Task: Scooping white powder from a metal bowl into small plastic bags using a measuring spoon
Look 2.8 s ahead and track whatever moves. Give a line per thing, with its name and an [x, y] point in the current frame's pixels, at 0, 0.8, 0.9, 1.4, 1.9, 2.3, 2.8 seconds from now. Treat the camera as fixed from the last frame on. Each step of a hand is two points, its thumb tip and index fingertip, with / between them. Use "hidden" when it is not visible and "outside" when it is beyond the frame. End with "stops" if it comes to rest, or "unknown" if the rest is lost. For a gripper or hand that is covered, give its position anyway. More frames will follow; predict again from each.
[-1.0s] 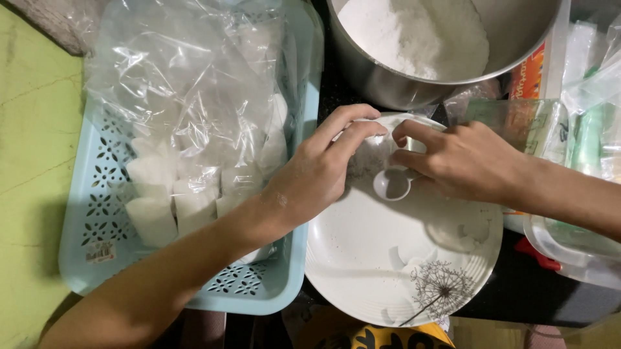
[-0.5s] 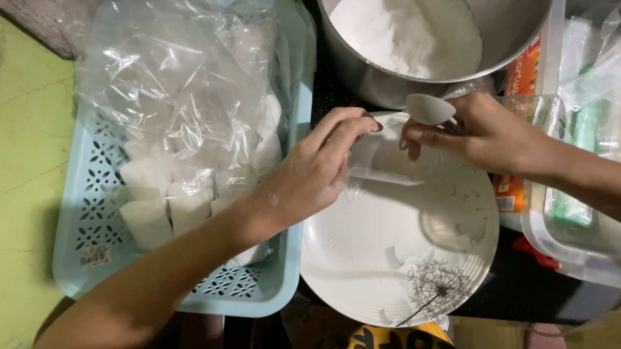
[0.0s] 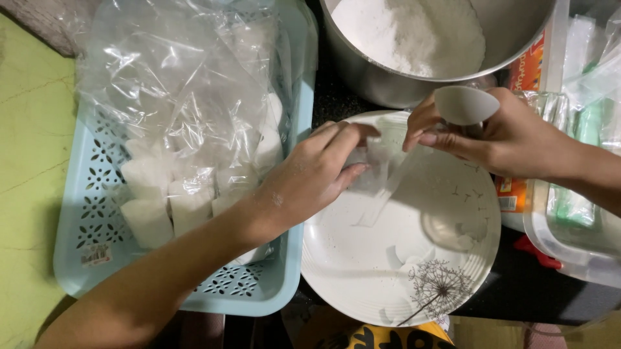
white plastic measuring spoon: [466, 107] [444, 122] [457, 112] [475, 126] [454, 126] [452, 121] [461, 117]
small clear empty plastic bag: [382, 174] [395, 165] [391, 171] [403, 179] [397, 185] [400, 192] [408, 174]
left hand: [367, 172]/[375, 139] [385, 169]/[376, 141] [386, 172]/[374, 140] [393, 177]/[383, 150] [382, 172]/[382, 143] [399, 176]/[387, 134] [399, 162]/[393, 138]
right hand: [421, 143]/[408, 140] [410, 171]/[409, 155] [410, 164]/[412, 146] [408, 160]/[407, 147] [394, 162]/[398, 143] [399, 148]/[400, 140] [412, 148]/[417, 141]

